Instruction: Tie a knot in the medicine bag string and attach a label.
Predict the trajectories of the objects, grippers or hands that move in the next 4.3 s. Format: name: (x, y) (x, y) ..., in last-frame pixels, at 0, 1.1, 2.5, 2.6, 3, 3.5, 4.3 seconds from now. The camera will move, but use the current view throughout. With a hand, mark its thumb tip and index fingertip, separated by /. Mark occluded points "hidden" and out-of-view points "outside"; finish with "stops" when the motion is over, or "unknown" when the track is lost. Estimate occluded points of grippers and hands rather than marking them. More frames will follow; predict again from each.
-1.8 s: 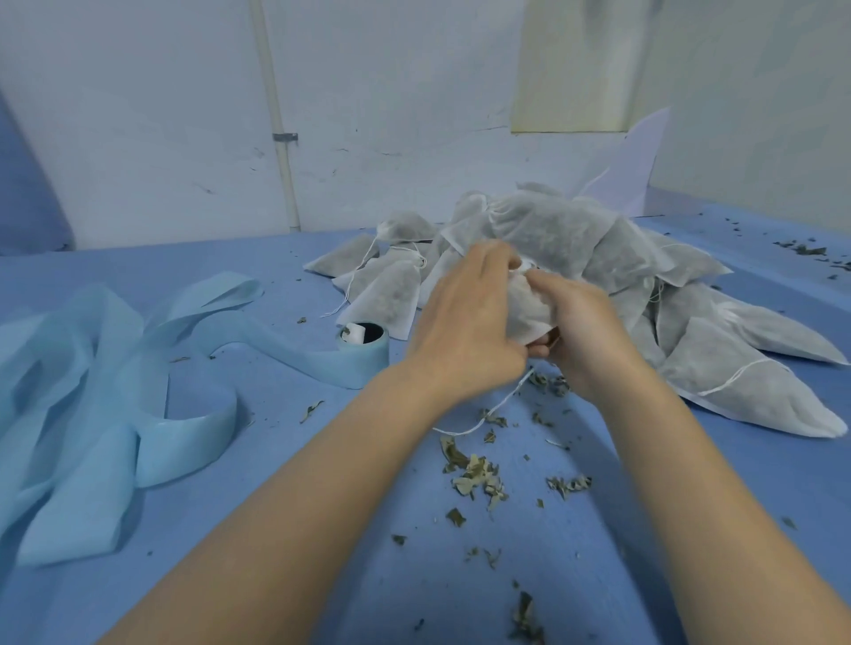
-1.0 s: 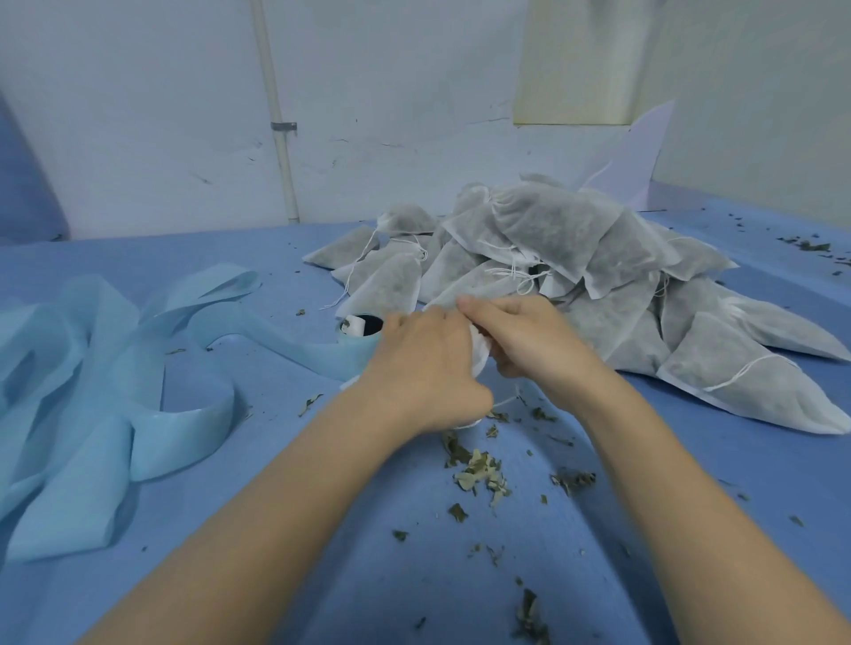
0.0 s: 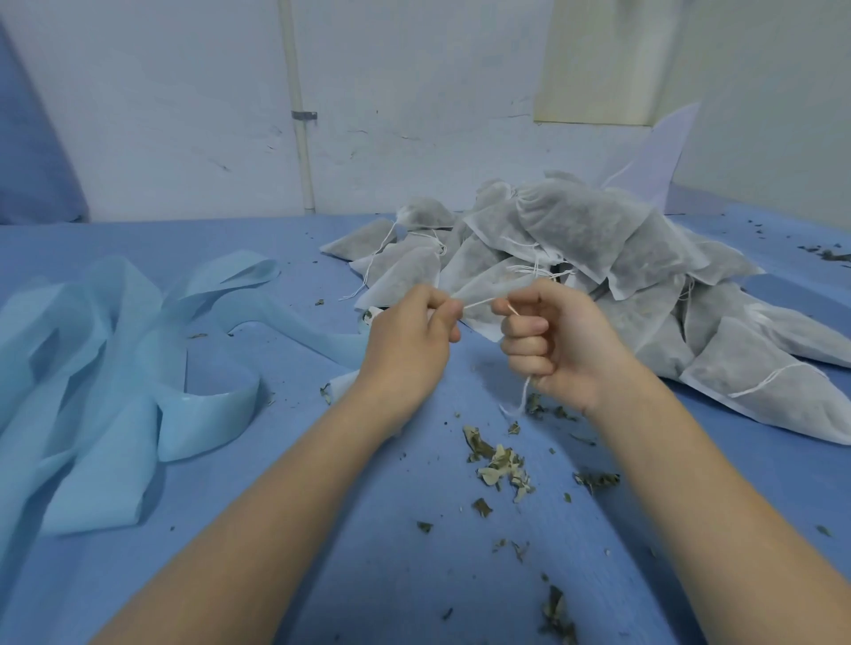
white drawstring medicine bag: (343, 387) (340, 399) (335, 402) (335, 403) (330, 405) (332, 403) (452, 417)
left hand: (453, 294)/(458, 315) (437, 302)/(444, 319) (430, 305)/(434, 322) (430, 310)/(441, 325) (448, 312)/(451, 305) (439, 298)/(446, 304) (397, 281)/(408, 289)
right hand: (504, 298)/(501, 312) (457, 331)/(441, 307) (454, 311)/(444, 320) (453, 314)/(440, 324) (460, 310)/(460, 320) (451, 311)/(451, 321) (445, 305)/(451, 305)

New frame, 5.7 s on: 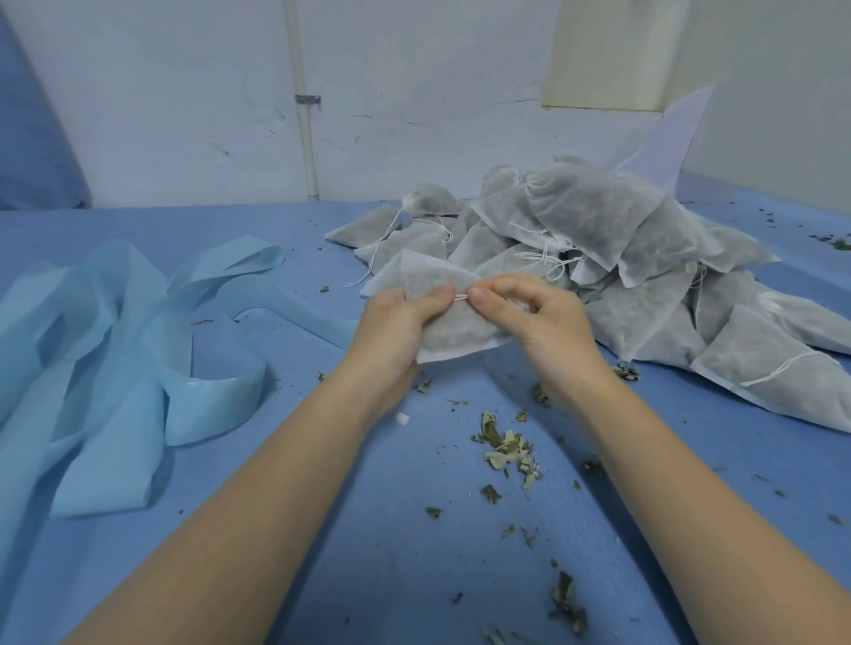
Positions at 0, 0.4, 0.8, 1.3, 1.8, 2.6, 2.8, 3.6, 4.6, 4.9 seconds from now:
white drawstring medicine bag: (452, 314) (434, 304) (420, 283) (354, 268) (380, 285) (377, 288) (379, 288) (374, 289) (377, 284) (386, 267)
label roll with trailing blue backing strip: (375, 311) (375, 311) (375, 311) (371, 328) (393, 329) (384, 339) stops
small white barcode label: hidden hidden hidden hidden (405, 329) (402, 338) (400, 339) (410, 337) (402, 342) (401, 301)
left hand: (452, 291)/(463, 298) (429, 265)/(440, 278) (407, 274)/(414, 273) (335, 261)/(336, 259) (354, 270)/(353, 268) (348, 275)/(336, 283) (348, 274)/(338, 284) (345, 274)/(335, 290) (351, 271)/(343, 271) (392, 275)/(392, 258)
right hand: (470, 289)/(465, 292) (452, 284)/(449, 279) (467, 258)/(464, 242) (374, 339)/(381, 294) (359, 342)/(400, 293) (396, 335)/(411, 329) (394, 334)/(411, 320) (400, 333)/(424, 330) (383, 360)/(410, 346) (392, 310)/(411, 302)

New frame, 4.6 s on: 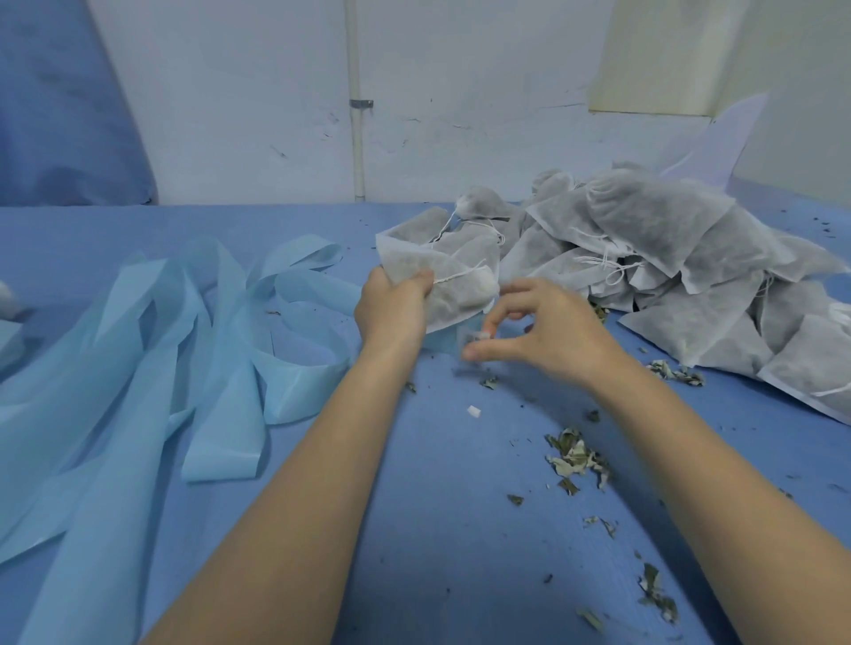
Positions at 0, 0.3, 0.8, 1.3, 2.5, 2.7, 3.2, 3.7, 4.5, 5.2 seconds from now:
white drawstring medicine bag: (447, 283) (461, 267) (477, 286) (488, 288) hidden hidden hidden hidden hidden hidden
white drawstring medicine bag: (565, 273) (565, 273) (565, 273) (565, 273) (565, 273) (565, 273) (593, 254) (579, 282) (550, 341) (405, 365)
small white barcode label: (475, 339) (484, 300) (494, 299) (496, 299) hidden hidden hidden hidden hidden hidden
left hand: (424, 270)/(414, 270) (466, 274)/(468, 259) (483, 285)/(490, 275) (495, 321)/(491, 287) (407, 268)/(424, 282) (474, 295)/(490, 308) (575, 296)/(545, 265) (576, 302)/(573, 301) (554, 373)/(529, 311) (529, 291)/(521, 333)
right hand: (457, 355)/(481, 343) (475, 307)/(493, 301) (483, 300)/(504, 295) (491, 274)/(497, 259) (345, 173)/(361, 182) (424, 236)/(418, 228) (577, 267)/(571, 258) (573, 267)/(558, 268) (528, 291)/(545, 335) (552, 264)/(562, 324)

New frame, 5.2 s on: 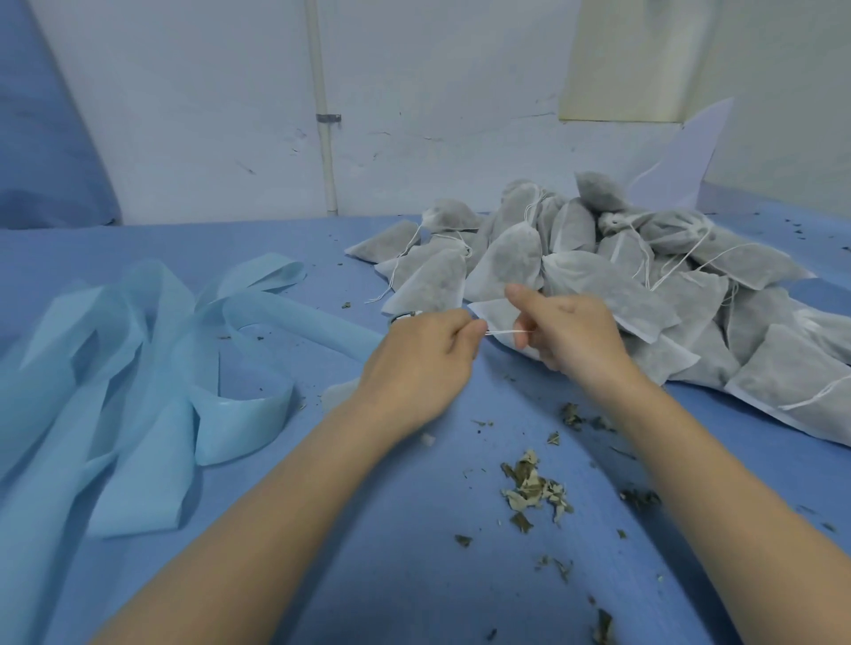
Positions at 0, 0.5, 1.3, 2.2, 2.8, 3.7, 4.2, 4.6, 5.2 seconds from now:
white drawstring medicine bag: (343, 396) (357, 418) (345, 419) (337, 415) (334, 413) (423, 418) (484, 435) (504, 369) (464, 351)
left hand: (481, 310)/(473, 355) (463, 323)/(461, 332) (433, 316)/(455, 331) (450, 317)/(453, 330) (454, 312)/(457, 309) (450, 290)/(457, 313) (433, 287)/(439, 296) (528, 349)/(499, 338) (448, 280)/(456, 310)
right hand: (506, 281)/(516, 344) (494, 327)/(457, 302) (467, 339)/(465, 328) (467, 325)/(461, 327) (465, 322)/(467, 324) (461, 303)/(451, 312) (477, 293)/(479, 300) (574, 286)/(578, 308) (485, 310)/(487, 312)

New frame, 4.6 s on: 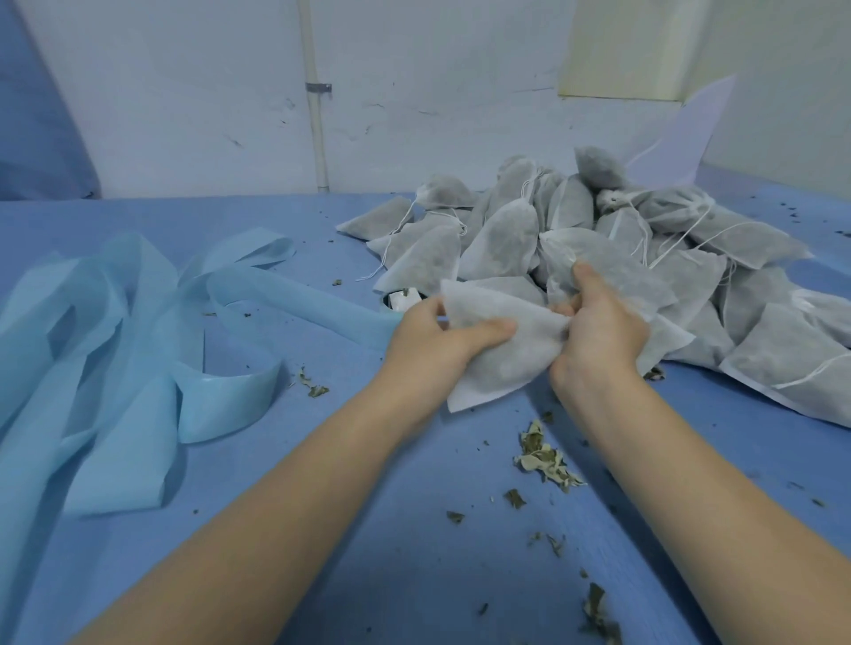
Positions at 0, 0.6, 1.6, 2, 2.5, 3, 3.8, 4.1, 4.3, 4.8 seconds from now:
white drawstring medicine bag: (499, 346) (458, 328) (354, 268) (361, 267) (394, 284) (397, 289) (398, 286) (402, 274) (419, 280) (439, 287)
label roll with trailing blue backing strip: (400, 313) hidden (394, 321) (393, 323) (398, 335) (403, 338) (396, 342) stops
small white barcode label: hidden hidden hidden hidden (418, 330) (425, 329) (395, 357) (422, 318) (428, 307) (455, 281)
left hand: (523, 325)/(493, 315) (442, 254)/(450, 286) (318, 247)/(314, 255) (322, 239)/(321, 248) (357, 252)/(339, 262) (355, 258)/(342, 271) (357, 257)/(343, 270) (389, 248)/(374, 250) (425, 270)/(418, 261) (462, 303)/(449, 272)
right hand: (571, 262)/(575, 285) (479, 285)/(482, 287) (408, 342)/(421, 283) (388, 338)/(402, 303) (401, 343)/(429, 298) (418, 328)/(428, 319) (378, 381)/(399, 360) (408, 331)/(431, 315) (422, 310)/(446, 298) (440, 288)/(466, 242)

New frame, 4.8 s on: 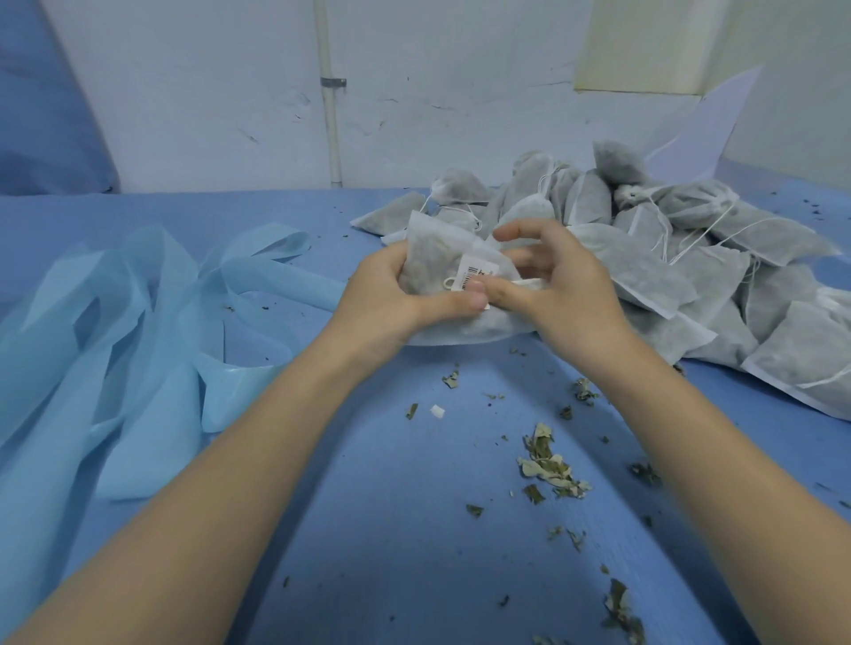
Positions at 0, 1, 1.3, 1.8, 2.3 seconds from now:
white drawstring medicine bag: (459, 282) (433, 281) (218, 140) hidden hidden
white drawstring medicine bag: (634, 269) (634, 269) (634, 269) (634, 269) (594, 253)
small white barcode label: (475, 275) (426, 271) (225, 120) hidden hidden
left hand: (482, 297)/(469, 267) (405, 229)/(407, 253) (362, 241)/(393, 252) (494, 292)/(515, 299) (599, 286)/(623, 297)
right hand: (460, 282)/(486, 237) (447, 275)/(492, 253) (320, 144)/(349, 146) (442, 212)/(435, 209) (617, 230)/(605, 214)

